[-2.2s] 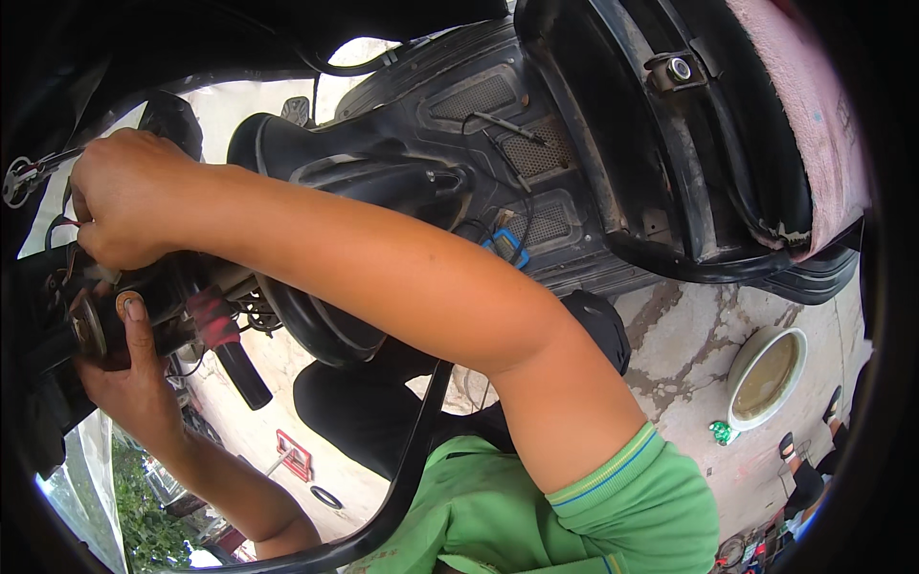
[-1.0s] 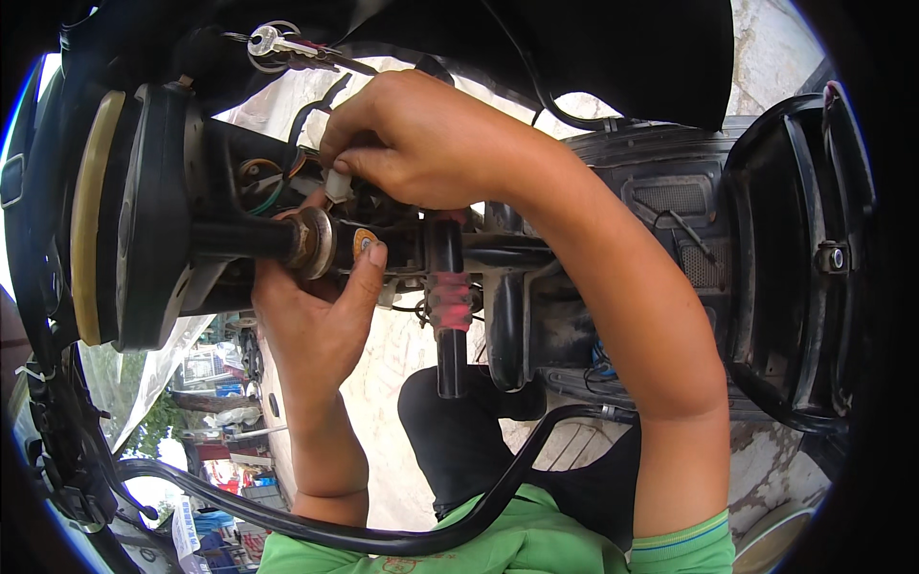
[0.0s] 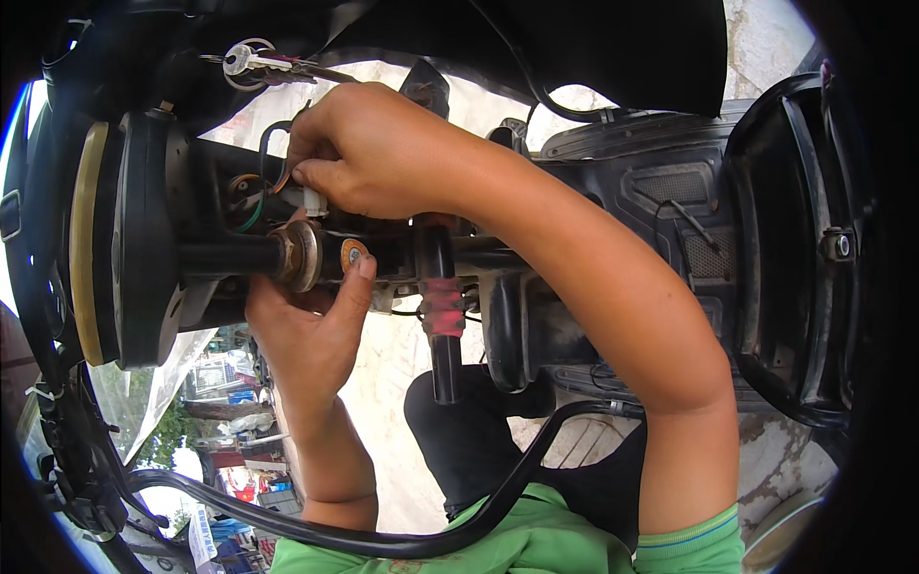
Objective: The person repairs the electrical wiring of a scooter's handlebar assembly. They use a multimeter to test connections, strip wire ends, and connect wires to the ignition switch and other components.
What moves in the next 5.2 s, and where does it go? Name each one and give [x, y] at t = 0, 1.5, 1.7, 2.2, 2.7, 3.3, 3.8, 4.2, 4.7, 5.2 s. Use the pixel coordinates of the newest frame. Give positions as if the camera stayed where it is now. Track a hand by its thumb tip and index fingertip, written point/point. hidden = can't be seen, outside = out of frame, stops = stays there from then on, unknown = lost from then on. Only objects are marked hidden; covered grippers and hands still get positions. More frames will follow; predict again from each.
white plastic connector with red wire: [314, 201] [328, 181] [333, 188] [319, 211] [324, 189] [339, 178] [340, 177] [339, 181] hidden hidden
left hand: [364, 259]/[305, 213] [314, 265]/[310, 252] [315, 260]/[309, 230] [316, 252]/[295, 211] [331, 251]/[325, 240] [335, 246]/[323, 226] [330, 244]/[320, 227] [326, 248]/[320, 234] [336, 245]/[323, 216] [340, 248]/[320, 216]
right hand: [314, 176]/[302, 160] [324, 194]/[341, 177] [328, 200]/[350, 185] [322, 215]/[332, 203] [321, 211]/[328, 204] [332, 200]/[330, 190] [331, 202]/[325, 194] [338, 203]/[335, 189] [336, 202]/[332, 200] [337, 194]/[332, 186]

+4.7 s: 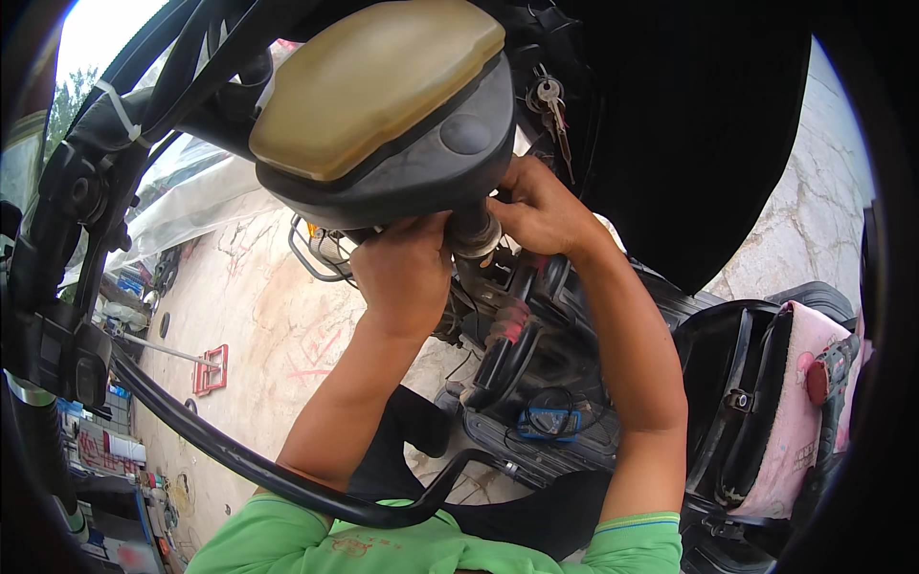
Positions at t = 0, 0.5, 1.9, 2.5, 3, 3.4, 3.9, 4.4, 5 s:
left hand: [438, 230]/[452, 205] [438, 234]/[448, 203] [430, 230]/[437, 205] [401, 216]/[398, 184] [421, 219]/[423, 181] [411, 215]/[408, 178] [415, 221]/[415, 190] [429, 230]/[441, 201] [434, 239]/[450, 214]
right hand: [468, 204]/[455, 197] [471, 199]/[461, 187] [473, 205]/[463, 200] [446, 191]/[442, 185] [464, 187]/[455, 188] [487, 196]/[476, 192] [445, 183]/[443, 174] [461, 215]/[456, 206] [477, 209]/[469, 202]

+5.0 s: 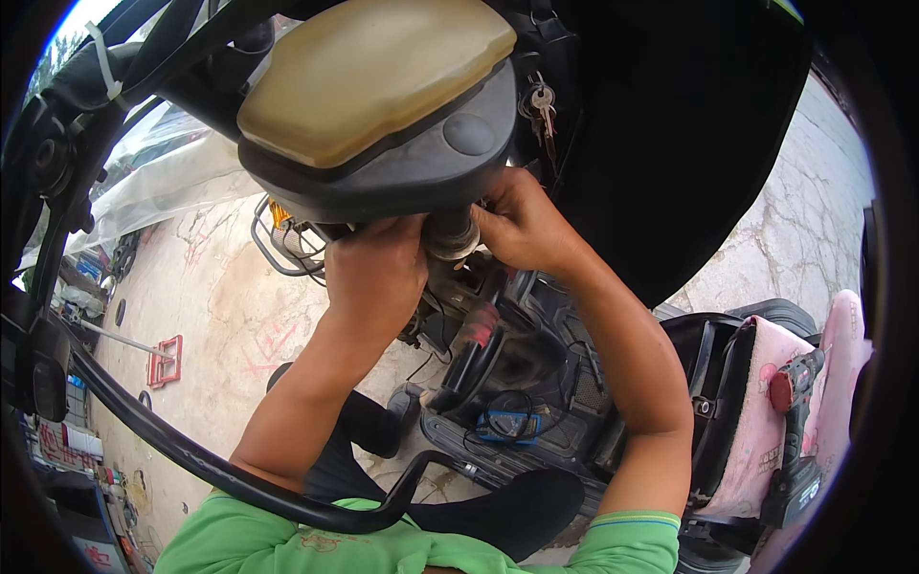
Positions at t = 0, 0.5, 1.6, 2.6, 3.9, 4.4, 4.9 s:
white plastic connector with red wire: hidden [509, 186] [497, 191] [496, 195] [515, 277] [510, 233] [509, 225]
small white wiring socket: hidden hidden [423, 228] [417, 216] hidden [400, 244] [399, 240]
left hand: [407, 237]/[425, 212] [408, 238]/[420, 219] [412, 244]/[414, 225] [402, 233]/[401, 205] [396, 240]/[396, 208] [390, 255]/[368, 209] [390, 251]/[372, 210]
right hand: [454, 209]/[445, 202] [487, 194]/[481, 192] [492, 197]/[485, 185] [502, 203]/[503, 180] [544, 276]/[532, 241] [529, 246]/[537, 201] [525, 239]/[552, 181]

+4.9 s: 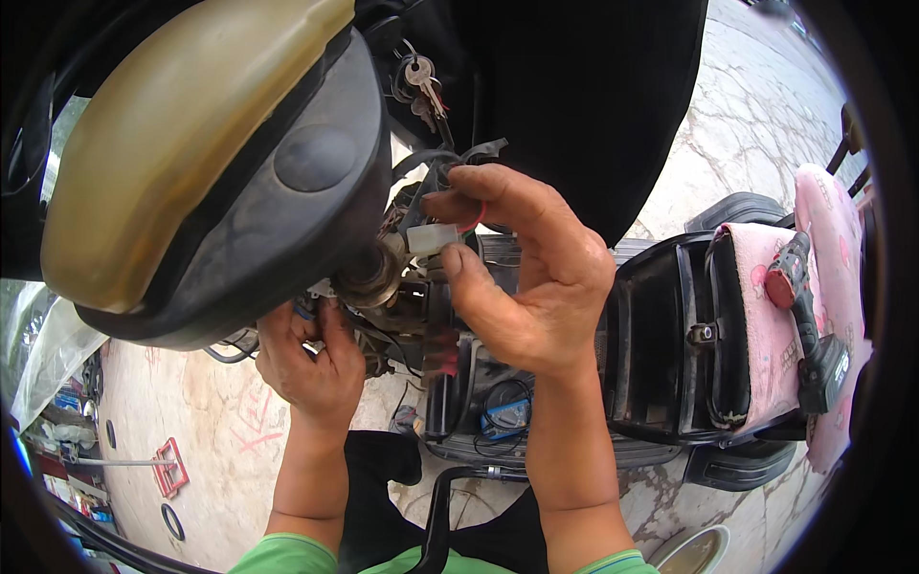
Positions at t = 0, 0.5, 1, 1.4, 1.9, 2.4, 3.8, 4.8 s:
white plastic connector with red wire: [432, 238] [445, 269] [438, 275] [441, 225] [438, 200] hidden hidden [388, 207]
left hand: [317, 303]/[280, 267] [321, 302]/[276, 268] [323, 301]/[285, 262] [318, 293]/[295, 259] [317, 294]/[287, 263] [319, 289]/[302, 271] [323, 300]/[302, 288] [287, 280]/[263, 258]
right hand: [457, 246]/[468, 168] [462, 275]/[489, 152] [453, 278]/[498, 153] [459, 230]/[489, 143] [439, 211]/[463, 141] [417, 230]/[445, 146] [413, 224]/[434, 151] [517, 227]/[495, 156]

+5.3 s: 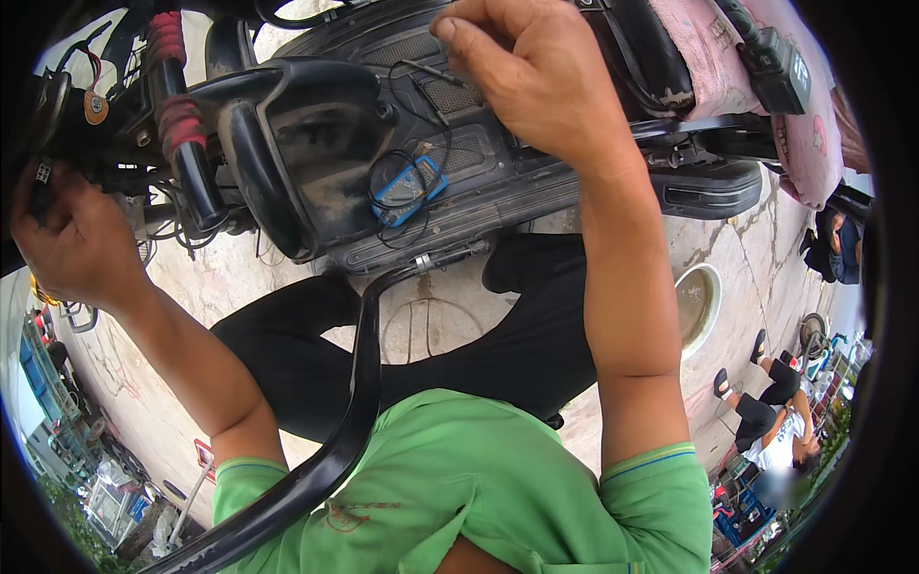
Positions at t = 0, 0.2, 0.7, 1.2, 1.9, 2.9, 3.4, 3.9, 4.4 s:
small white wiring socket: [43, 172] [53, 159] [48, 146] [32, 110] stops
short thin red wire: hidden hidden hidden [285, 244] [239, 258] [189, 277] [187, 218] [154, 201] [126, 220]
left hand: [65, 166]/[45, 168] [77, 152]/[57, 150] [69, 137]/[51, 120] [259, 210]/[272, 219] [209, 268]/[228, 243] [155, 305]/[168, 279] [164, 243]/[178, 230] [146, 233]/[161, 223] [122, 258]/[138, 239]
right hand: [445, 38]/[447, 33] [480, 189]/[485, 196] [452, 209]/[455, 202] [419, 213]/[425, 206] [243, 286]/[240, 242] [456, 295]/[455, 285] [220, 299]/[203, 220] [165, 229]/[153, 199] [154, 254]/[140, 213]

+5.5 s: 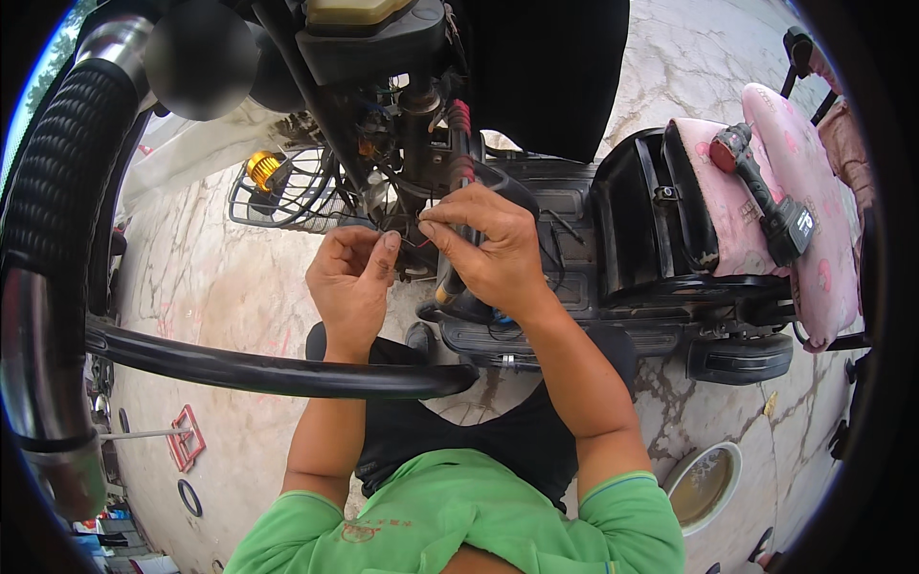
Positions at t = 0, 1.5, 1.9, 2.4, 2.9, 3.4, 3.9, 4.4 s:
short thin red wire: [411, 232] [407, 250] [434, 238] [435, 259] [431, 262] [425, 267] [422, 279] [423, 232]
left hand: [392, 236]/[381, 236] [386, 214]/[391, 197] [416, 254]/[434, 236] [415, 268]/[432, 254] [417, 267]/[428, 256] [416, 273]/[427, 261] [409, 281]/[420, 271] [409, 231]/[410, 223]
right hand: [431, 229]/[430, 217] [435, 259]/[432, 245] [436, 279]/[429, 270] [435, 292]/[426, 285] [437, 284]/[425, 273] [436, 291]/[426, 281] [433, 307]/[419, 295] [433, 245]/[422, 232]

